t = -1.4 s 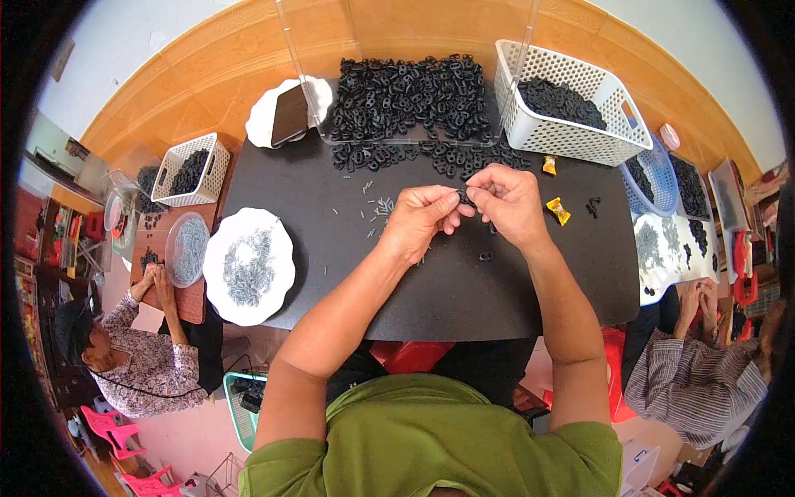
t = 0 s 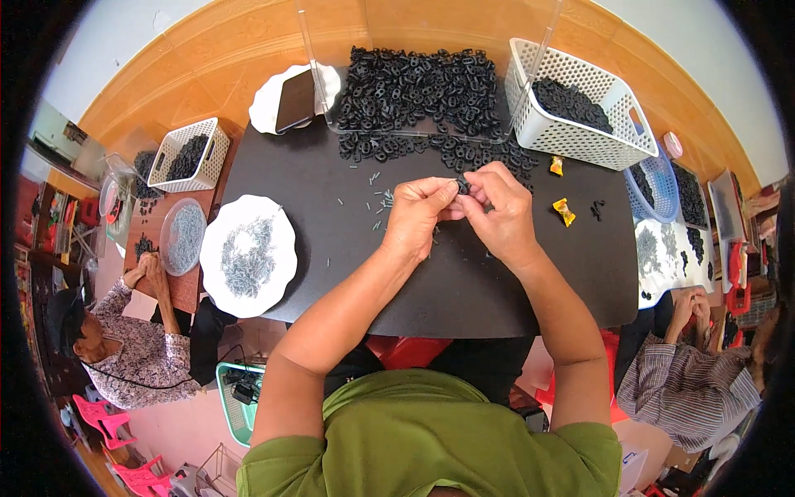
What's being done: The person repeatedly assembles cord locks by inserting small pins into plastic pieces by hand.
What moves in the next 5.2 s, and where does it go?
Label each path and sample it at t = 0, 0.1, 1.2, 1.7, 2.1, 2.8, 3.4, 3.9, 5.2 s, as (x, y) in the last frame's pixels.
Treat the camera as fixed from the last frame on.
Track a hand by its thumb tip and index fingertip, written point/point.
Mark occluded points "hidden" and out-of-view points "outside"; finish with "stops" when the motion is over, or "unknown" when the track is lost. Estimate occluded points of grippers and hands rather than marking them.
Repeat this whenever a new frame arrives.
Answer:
black plastic cord lock piece: hidden hidden hidden hidden hidden hidden hidden (523, 199) (495, 188)
left hand: (454, 183)/(464, 187) (454, 184)/(463, 187) (454, 178)/(466, 185) (456, 182)/(465, 190) (454, 186)/(462, 193) (417, 149)/(429, 153) (428, 160)/(437, 163) (435, 166)/(442, 170) (452, 201)/(447, 194)
right hand: (465, 198)/(470, 181) (466, 197)/(469, 182) (468, 194)/(471, 172) (467, 198)/(469, 177) (467, 197)/(465, 180) (581, 115)/(590, 95) (488, 200)/(486, 192) (526, 193)/(527, 187) (499, 185)/(496, 190)

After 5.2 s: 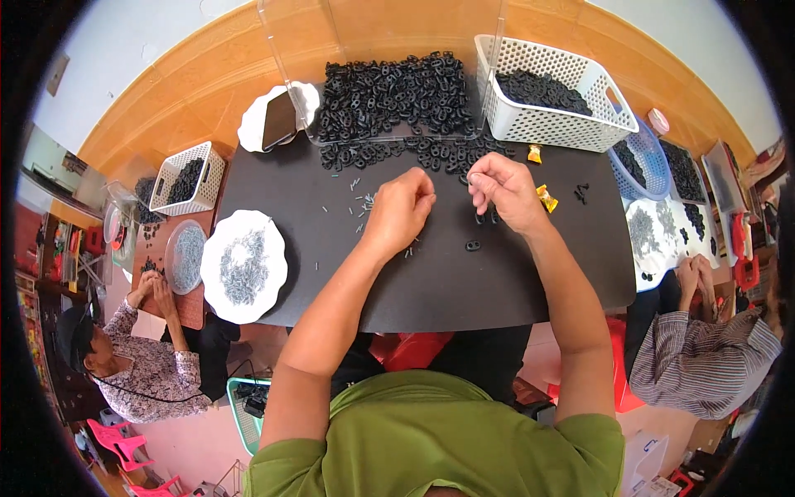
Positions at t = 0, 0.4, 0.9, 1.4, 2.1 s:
black plastic cord lock piece: (470, 181) (459, 186) (460, 187) (454, 189) (446, 193)
left hand: (430, 199)/(425, 193) (448, 197)/(450, 192) (442, 190)/(446, 192) stops
right hand: (473, 177)/(471, 184) (464, 186)/(456, 184) (465, 184)/(457, 175) (457, 195)/(456, 188) (452, 197)/(447, 193)

